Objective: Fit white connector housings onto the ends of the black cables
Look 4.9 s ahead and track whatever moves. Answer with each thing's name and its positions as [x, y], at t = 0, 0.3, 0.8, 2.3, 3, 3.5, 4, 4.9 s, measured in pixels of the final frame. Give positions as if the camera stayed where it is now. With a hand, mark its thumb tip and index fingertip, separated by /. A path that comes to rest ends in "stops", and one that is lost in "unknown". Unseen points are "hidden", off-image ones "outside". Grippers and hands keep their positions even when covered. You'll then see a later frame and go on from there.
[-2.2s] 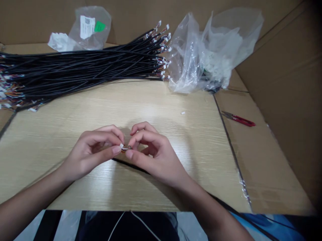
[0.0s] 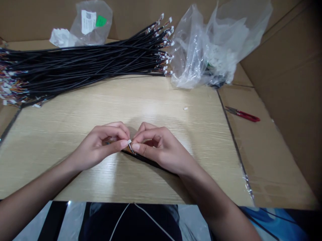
left hand: [131, 142]/[127, 149] [131, 144]/[128, 151] [133, 145]/[129, 152] [130, 138]/[129, 145] stops
right hand: [128, 147]/[131, 151] [126, 154]/[131, 155] [127, 153]/[135, 155] [128, 143]/[131, 150] [129, 142]/[130, 149] [125, 144]/[131, 145] [129, 139]/[132, 143] [127, 139]/[133, 150]

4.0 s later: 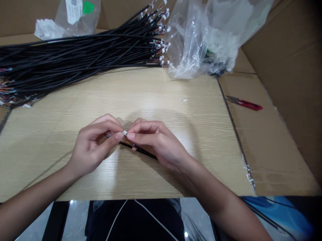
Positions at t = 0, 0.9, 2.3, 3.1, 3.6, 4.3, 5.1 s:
black cable with colored wires: [146, 153] [145, 152] [141, 149] [142, 156] [139, 157] [143, 155] [142, 152]
white connector housing: [125, 133] [125, 135] [123, 133] [122, 140] [121, 142] [123, 140] [124, 139]
left hand: [125, 133]/[125, 139] [126, 136]/[124, 141] [124, 136]/[123, 142] [120, 136]/[122, 148] [124, 147]/[121, 150] [127, 144]/[123, 148] [124, 138]/[122, 147]
right hand: [124, 136]/[127, 139] [121, 136]/[129, 147] [120, 139]/[127, 142] [122, 142]/[125, 148] [119, 143]/[121, 150] [119, 145]/[125, 148] [120, 145]/[124, 145]

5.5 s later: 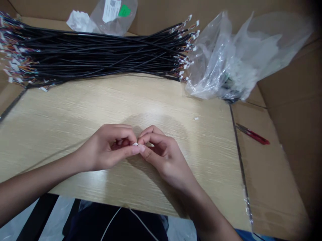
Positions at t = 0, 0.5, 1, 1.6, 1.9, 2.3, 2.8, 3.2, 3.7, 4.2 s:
black cable with colored wires: [152, 151] [155, 154] [153, 161] [142, 144] [140, 142] [142, 144] [163, 172] [160, 175] [159, 174] [151, 153]
white connector housing: [135, 144] [135, 142] [125, 138] [129, 144] [129, 143] [131, 142] [133, 140] [135, 145] [136, 147] [134, 144]
left hand: [140, 146]/[132, 152] [138, 143]/[132, 150] [126, 139]/[128, 143] [128, 144]/[134, 145] [127, 144]/[134, 144] [130, 142]/[135, 143] [135, 138]/[133, 151] [138, 140]/[129, 157] [137, 143]/[131, 156] [136, 140]/[129, 153]
right hand: [134, 147]/[137, 152] [134, 146]/[137, 149] [142, 141]/[135, 141] [142, 143]/[144, 144] [143, 144]/[144, 145] [143, 147]/[147, 147] [140, 157]/[145, 160] [137, 161]/[140, 161] [135, 161]/[138, 162] [130, 159]/[139, 160]

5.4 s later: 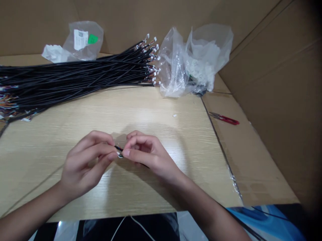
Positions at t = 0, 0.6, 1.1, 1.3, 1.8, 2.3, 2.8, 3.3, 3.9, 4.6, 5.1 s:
black cable with colored wires: [141, 163] [141, 161] [140, 161] [142, 166] [141, 169] [141, 169] [141, 170] [141, 170] [142, 170] [143, 166] [143, 166]
white connector housing: [118, 153] [120, 157] [118, 149] [117, 146] [117, 149] [118, 149] [118, 150] [118, 150] [118, 151] [120, 163] [119, 158]
left hand: [114, 152]/[117, 154] [115, 156]/[120, 156] [115, 149]/[119, 154] [115, 144]/[117, 155] [115, 146]/[117, 157] [116, 147]/[119, 158] [117, 147]/[119, 158] [116, 148]/[118, 158] [117, 150]/[120, 156] [115, 158]/[123, 160] [116, 156]/[120, 158]
right hand: [118, 157]/[125, 156] [120, 152]/[125, 151] [121, 152]/[125, 153] [121, 154]/[125, 157] [120, 158]/[125, 164] [120, 158]/[126, 163] [120, 158]/[126, 164] [119, 157]/[126, 164] [119, 159]/[124, 164] [117, 156]/[122, 156] [120, 155]/[125, 158]

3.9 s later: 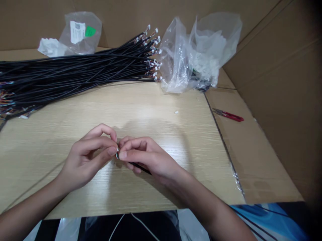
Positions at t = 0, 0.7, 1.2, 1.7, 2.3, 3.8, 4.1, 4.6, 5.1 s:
white connector housing: [117, 149] [119, 161] [117, 157] [117, 146] [117, 146] [117, 145] [117, 146] [118, 147] [119, 152]
left hand: [116, 148]/[119, 154] [114, 156]/[122, 159] [115, 155]/[119, 157] [115, 145]/[119, 155] [117, 144]/[118, 155] [115, 144]/[118, 151] [116, 144]/[118, 150] [115, 146]/[118, 150] [118, 150]/[118, 153]
right hand: [117, 158]/[123, 162] [116, 155]/[121, 154] [119, 154]/[125, 156] [119, 152]/[124, 159] [120, 156]/[122, 161] [118, 151]/[122, 156] [117, 150]/[122, 159] [117, 152]/[122, 160] [117, 158]/[123, 162]

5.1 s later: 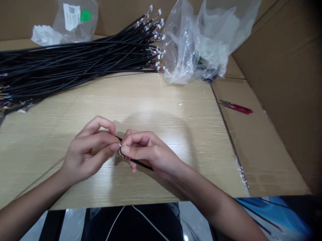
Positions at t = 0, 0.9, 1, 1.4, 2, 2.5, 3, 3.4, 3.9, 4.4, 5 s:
black cable with colored wires: [143, 165] [118, 140] [117, 140] [116, 144] [118, 141] stops
white connector housing: [120, 145] [112, 132] [112, 133] [114, 138] [114, 137] [114, 136] [115, 138] stops
left hand: [118, 144]/[119, 147] [113, 129]/[112, 143] [112, 128]/[110, 143] [114, 131]/[109, 147] [113, 132]/[108, 148] [112, 131]/[109, 148] [113, 133]/[109, 149] [115, 132]/[110, 147] [115, 131]/[109, 149] [116, 133]/[110, 149] [116, 133]/[112, 148]
right hand: [118, 151]/[124, 156] [115, 143]/[122, 146] [113, 144]/[120, 145] [109, 149]/[123, 152] [116, 142]/[126, 151] [115, 142]/[131, 152] [113, 147]/[131, 152] [116, 145]/[131, 153] [116, 144]/[131, 151] [115, 144]/[132, 151] [117, 142]/[132, 150]

